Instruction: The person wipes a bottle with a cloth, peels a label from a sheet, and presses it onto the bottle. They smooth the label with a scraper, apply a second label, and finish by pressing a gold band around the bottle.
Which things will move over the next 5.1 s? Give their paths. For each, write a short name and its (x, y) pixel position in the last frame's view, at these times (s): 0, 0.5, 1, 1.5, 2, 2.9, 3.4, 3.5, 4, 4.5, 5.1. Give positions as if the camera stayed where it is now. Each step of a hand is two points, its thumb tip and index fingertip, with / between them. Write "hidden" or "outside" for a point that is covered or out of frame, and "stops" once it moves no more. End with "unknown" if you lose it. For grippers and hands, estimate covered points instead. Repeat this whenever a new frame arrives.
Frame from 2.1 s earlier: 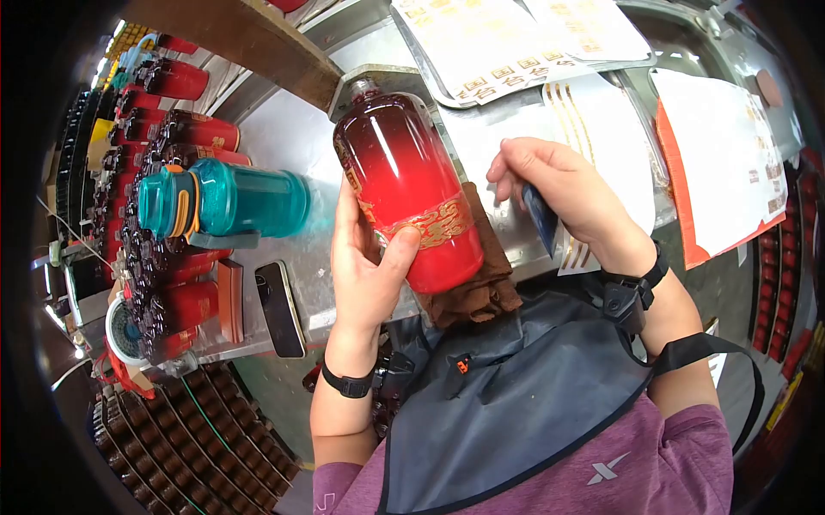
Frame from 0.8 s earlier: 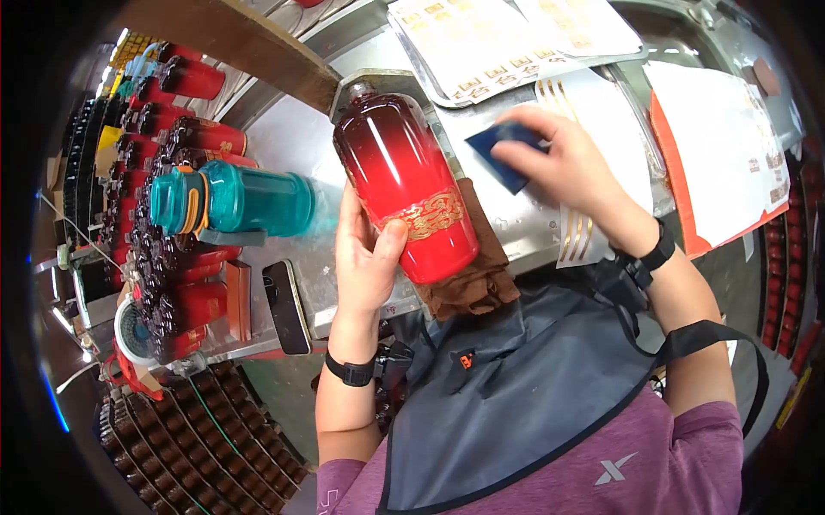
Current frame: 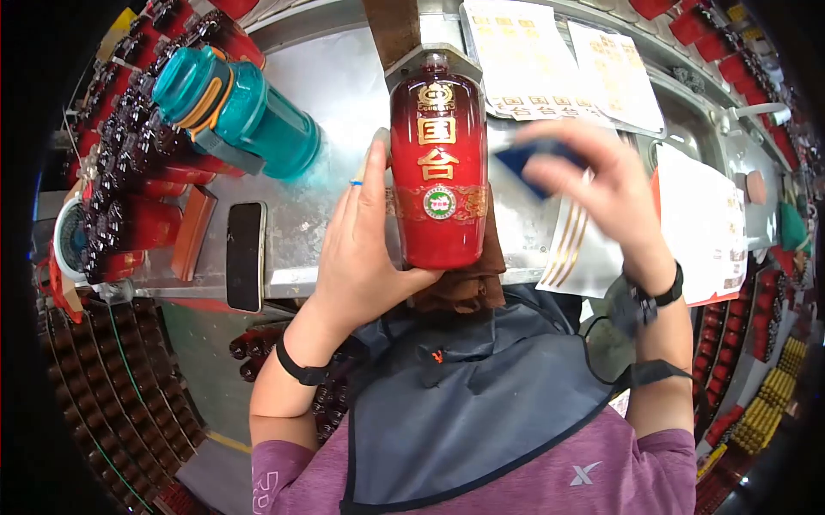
blue scraper: (539, 164) (570, 150) (579, 194) (557, 202) (552, 202) (555, 212) (524, 261) (521, 260) (525, 262) (527, 260) (518, 256)
left hand: (436, 254)/(376, 137) (438, 265)/(386, 144) (456, 264)/(374, 144) (461, 205)/(385, 130) (460, 207)/(389, 129) (475, 257)/(391, 133) (449, 213)/(394, 137) (446, 202)/(401, 139) (444, 194)/(402, 138) (450, 207)/(401, 138) (446, 195)/(407, 138)
right hand: (533, 170)/(522, 145) (567, 148)/(563, 121) (576, 190)/(583, 151) (557, 200)/(563, 163) (552, 200)/(556, 164) (566, 168)/(542, 172) (468, 216)/(499, 209) (461, 219)/(497, 207) (465, 216)/(498, 205) (465, 216)/(498, 200) (459, 212)/(502, 200)

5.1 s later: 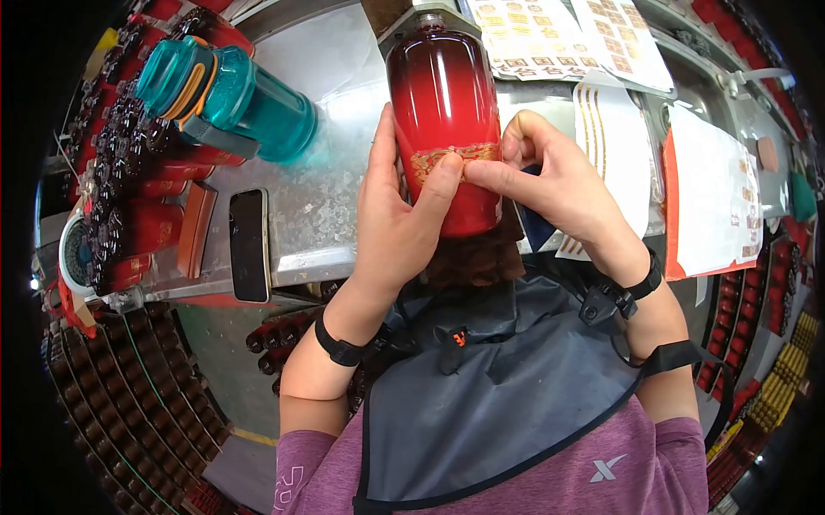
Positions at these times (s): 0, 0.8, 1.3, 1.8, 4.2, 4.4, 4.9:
red glass bottle: (445, 129) (445, 128) (444, 128) (445, 131) hidden hidden (432, 139)
blue scraper: (536, 219) (539, 219) (540, 213) (553, 223) (521, 222) (519, 219) (512, 222)
right hand: (468, 174)/(514, 161) (474, 170)/(511, 159) (483, 150)/(510, 164) (540, 144)/(515, 181) (533, 250)/(511, 228) (532, 247)/(509, 227) (524, 258)/(501, 235)

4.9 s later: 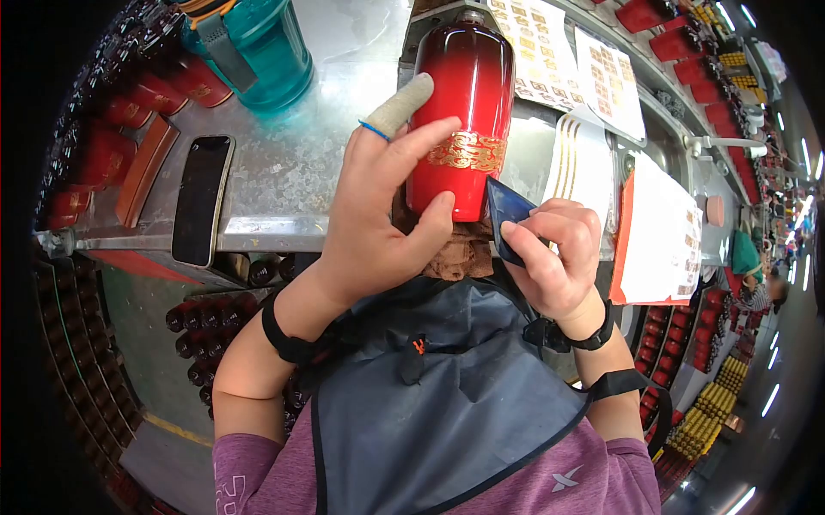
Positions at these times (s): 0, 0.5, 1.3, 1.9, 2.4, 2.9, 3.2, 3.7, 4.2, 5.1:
blue scraper: (508, 216) (505, 214) (505, 214) (558, 187) (557, 170) (512, 146) (496, 134) (480, 169) (491, 150) (503, 166)
left hand: (431, 195)/(456, 122) (441, 210)/(487, 176) (419, 201)/(459, 152) (415, 157)/(412, 111) (438, 133)/(417, 92) (473, 233)/(409, 83) (457, 220)/(413, 85) (456, 219)/(415, 84) (452, 221)/(413, 85) (459, 215)/(422, 75)
right hand: (508, 254)/(501, 224) (498, 247)/(492, 224) (497, 240)/(489, 231) (550, 199)/(573, 161) (560, 166)/(569, 128) (506, 158)/(501, 125) (503, 138)/(496, 104) (519, 207)/(487, 162) (522, 206)/(485, 156) (537, 196)/(512, 155)

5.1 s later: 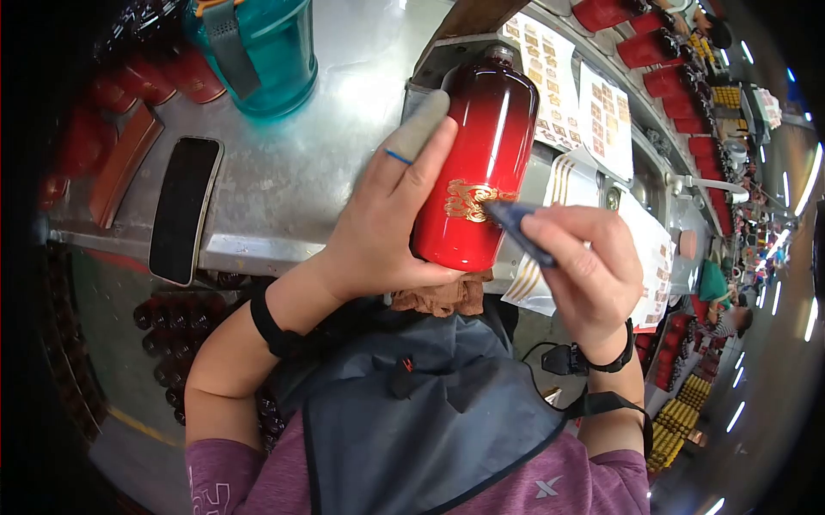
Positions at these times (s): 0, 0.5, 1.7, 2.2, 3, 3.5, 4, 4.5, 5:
blue scraper: (518, 227) (492, 241) (515, 251) (511, 238) (470, 268) (549, 247) (509, 237) (487, 270) (562, 220)
left hand: (462, 260)/(451, 119) (455, 262)/(453, 123) (446, 262)/(431, 117) (452, 263)/(429, 114) (448, 262)/(428, 113) (448, 265)/(426, 119) (453, 261)/(433, 114) (449, 262)/(435, 114) (452, 266)/(437, 120)
right hand: (544, 256)/(533, 221) (534, 266)/(519, 228) (535, 279)/(521, 249) (539, 264)/(528, 232) (519, 292)/(498, 256) (560, 269)/(559, 231) (539, 262)/(538, 227) (526, 276)/(525, 244) (561, 215)/(567, 206)

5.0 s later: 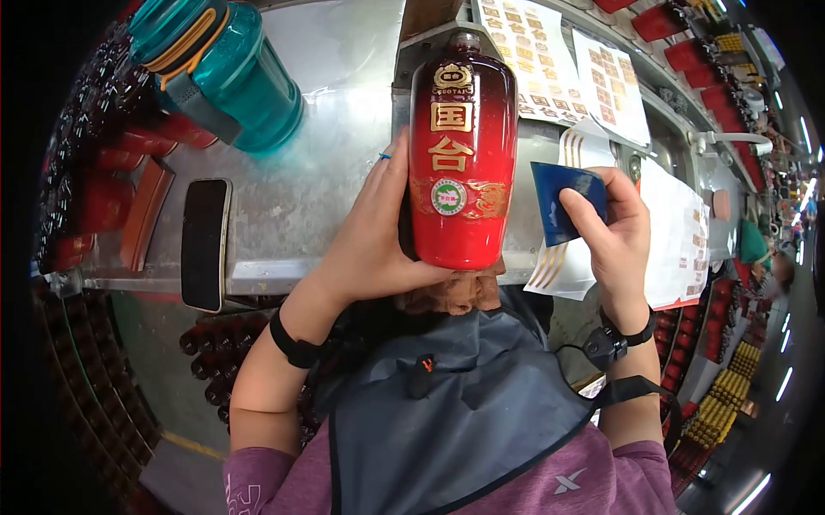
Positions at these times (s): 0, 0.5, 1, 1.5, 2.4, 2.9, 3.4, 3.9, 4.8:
blue scraper: (566, 201) (483, 266) (498, 236) (522, 214) (564, 204) (504, 214) (494, 233) (558, 191) (495, 250)
left hand: (457, 263)/(412, 122) (462, 263)/(423, 122) (464, 263)/(409, 115) (458, 265)/(401, 126) (447, 263)/(406, 124) (443, 264)/(403, 124) (439, 264)/(402, 125) (440, 260)/(411, 128) (447, 257)/(430, 133)
right hand: (563, 196)/(569, 184) (509, 294)/(483, 265) (535, 254)/(510, 225) (543, 235)/(530, 199) (557, 201)/(561, 189) (526, 245)/(501, 212) (530, 249)/(505, 218) (552, 191)/(553, 174) (526, 266)/(504, 228)

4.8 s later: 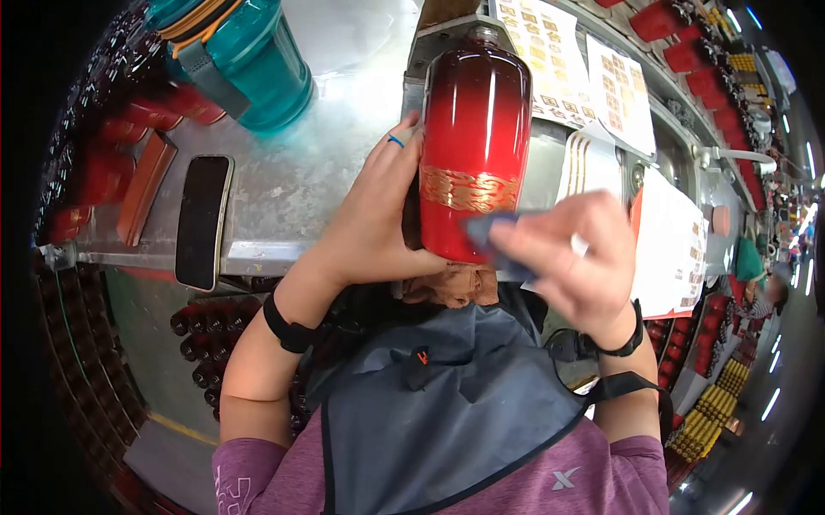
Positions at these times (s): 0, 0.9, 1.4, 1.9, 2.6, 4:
red glass bottle: (474, 148) (469, 146) (473, 148) (461, 146) (415, 140) (421, 139)
blue scraper: (500, 242) (492, 245) (533, 226) (677, 276) (680, 303) (690, 217)
small gold text label: hidden hidden hidden hidden (694, 267) (689, 185)
left hand: (449, 248)/(441, 122) (453, 248)/(429, 110) (463, 257)/(423, 115) (430, 263)/(389, 168) (376, 228)/(361, 183) (368, 226)/(356, 187)
right hand: (529, 261)/(512, 220) (533, 254)/(505, 222) (543, 265)/(534, 228) (690, 251)/(675, 255) (682, 266)/(686, 266) (689, 189)/(690, 186)

